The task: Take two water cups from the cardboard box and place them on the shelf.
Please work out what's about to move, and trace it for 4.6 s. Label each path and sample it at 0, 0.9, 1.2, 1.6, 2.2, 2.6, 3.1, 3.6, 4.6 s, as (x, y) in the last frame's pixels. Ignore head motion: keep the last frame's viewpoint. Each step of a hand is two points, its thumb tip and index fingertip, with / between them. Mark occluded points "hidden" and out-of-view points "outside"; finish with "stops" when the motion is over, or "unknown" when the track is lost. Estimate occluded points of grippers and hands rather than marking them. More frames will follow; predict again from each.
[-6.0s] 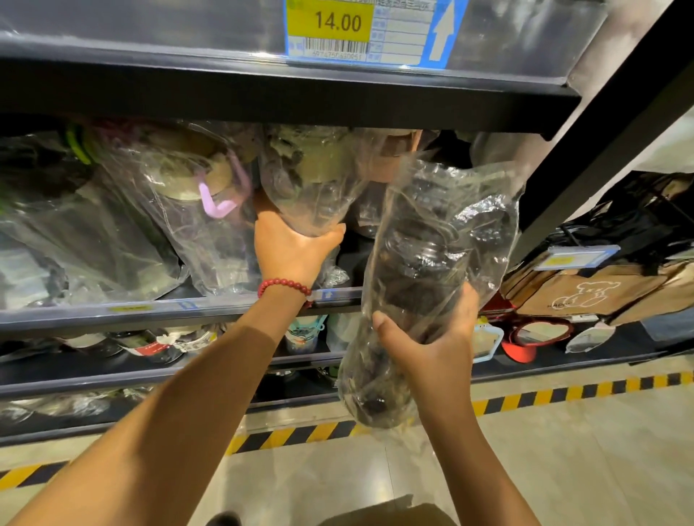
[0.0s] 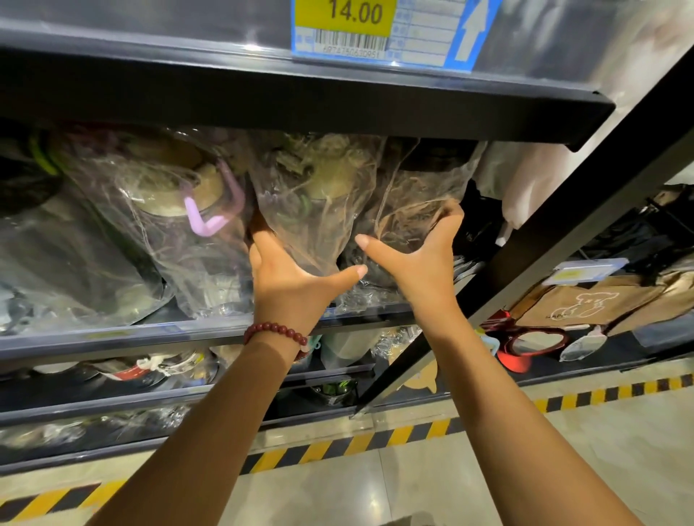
clear bottle with olive lid: (312, 212) (298, 231) (298, 231) hidden hidden hidden hidden hidden hidden
smoky bottle with black lid: (410, 217) (399, 229) (399, 229) hidden hidden hidden hidden hidden hidden
left hand: (359, 264)/(285, 238) (199, 481)/(150, 397) outside unknown
right hand: (359, 237)/(422, 210) (338, 396)/(384, 303) outside unknown

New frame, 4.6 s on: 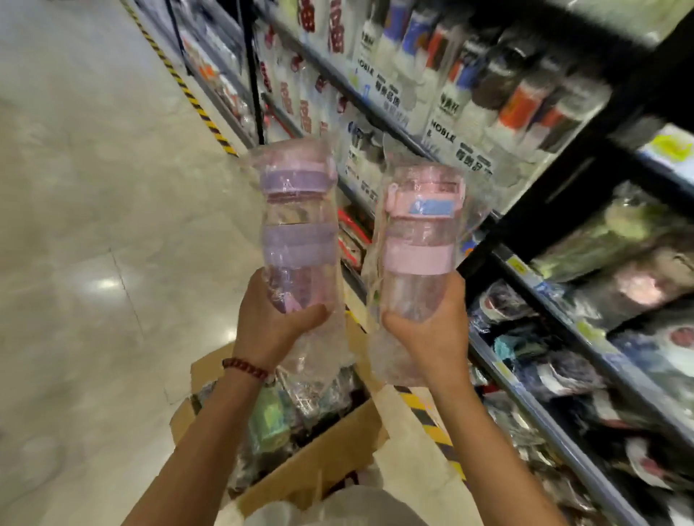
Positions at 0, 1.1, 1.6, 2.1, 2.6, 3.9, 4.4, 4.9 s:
pink bottle with lilac band: (300, 249) outside outside outside outside hidden hidden outside
pink bottle with blue latch: (418, 260) outside outside outside outside hidden hidden outside
left hand: (332, 312)/(307, 271) outside outside outside outside unknown
right hand: (379, 313)/(428, 267) outside outside outside outside unknown

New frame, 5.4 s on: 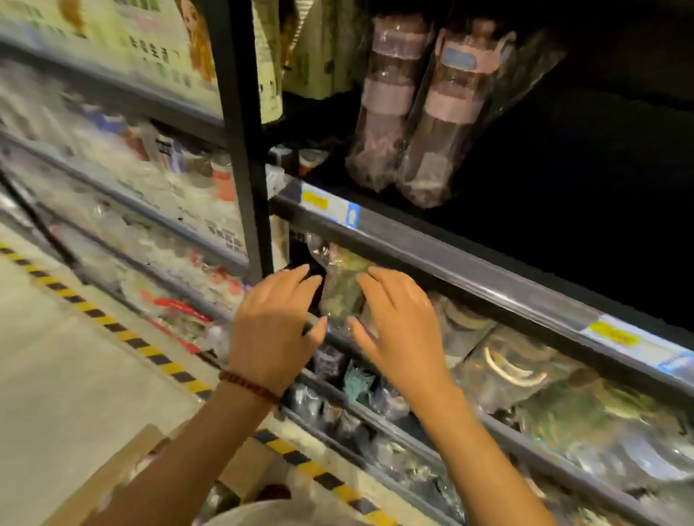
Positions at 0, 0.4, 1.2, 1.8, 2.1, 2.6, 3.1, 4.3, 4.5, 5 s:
green CHIC bottle: hidden outside outside outside outside outside outside (368, 156) (371, 114) (371, 64)
clear bottle with red lid and label: hidden (155, 494) (155, 494) (164, 489) (167, 487) (151, 485) (112, 504) (555, 227) (579, 181) (637, 169)
left hand: (322, 320)/(315, 279) outside outside outside outside outside outside (415, 224)/(344, 169) (417, 170)/(354, 131) (441, 124)/(358, 90)
right hand: (354, 319)/(364, 281) outside/(282, 479) outside (151, 515)/(184, 493) (157, 512)/(179, 477) (140, 501)/(166, 467) outside/(133, 477) (504, 236)/(543, 200) (532, 180)/(559, 168) (571, 157)/(639, 174)

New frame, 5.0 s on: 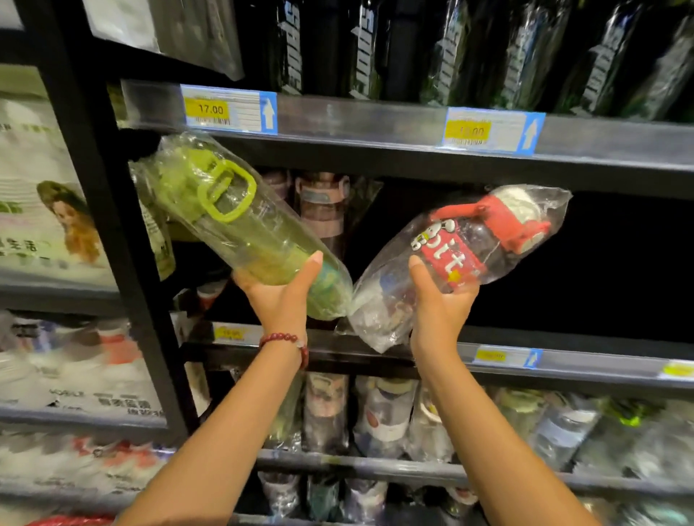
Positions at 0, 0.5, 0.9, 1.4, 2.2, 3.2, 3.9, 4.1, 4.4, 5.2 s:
green CHIC bottle: (252, 233) (242, 246) (242, 247) (245, 246) (251, 249) (252, 258) stops
clear bottle with red lid and label: (447, 260) (357, 259) (321, 257) (322, 254) stops
left hand: (319, 257)/(244, 246) (289, 285)/(228, 260) (278, 281)/(223, 261) (276, 288)/(218, 251) (285, 291)/(226, 262) outside outside outside outside outside
right hand: (410, 259)/(450, 256) (324, 270)/(365, 244) (306, 283)/(313, 267) (313, 277)/(330, 259) (308, 290)/(325, 280) (296, 514)/(278, 460) outside outside outside outside

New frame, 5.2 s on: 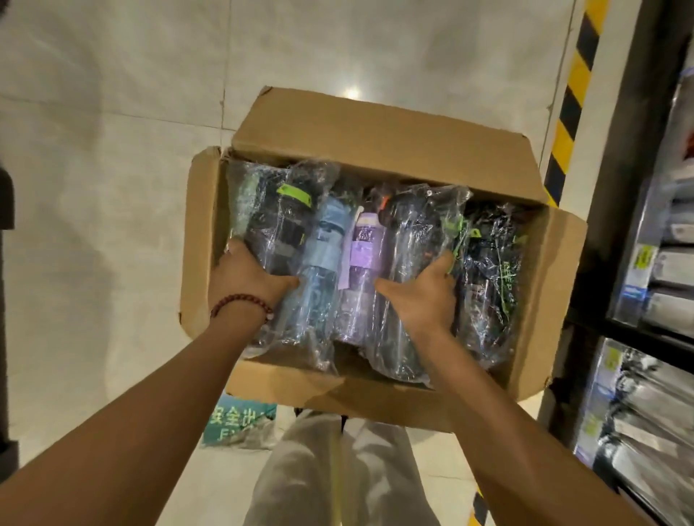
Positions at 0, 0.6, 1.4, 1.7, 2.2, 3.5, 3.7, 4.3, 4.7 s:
gray bottle with black and orange lid: (410, 282) (460, 277) hidden hidden hidden hidden hidden hidden hidden
left hand: (303, 277)/(244, 246) (327, 301)/(248, 235) unknown
right hand: (372, 276)/(448, 246) (410, 279)/(545, 217) unknown

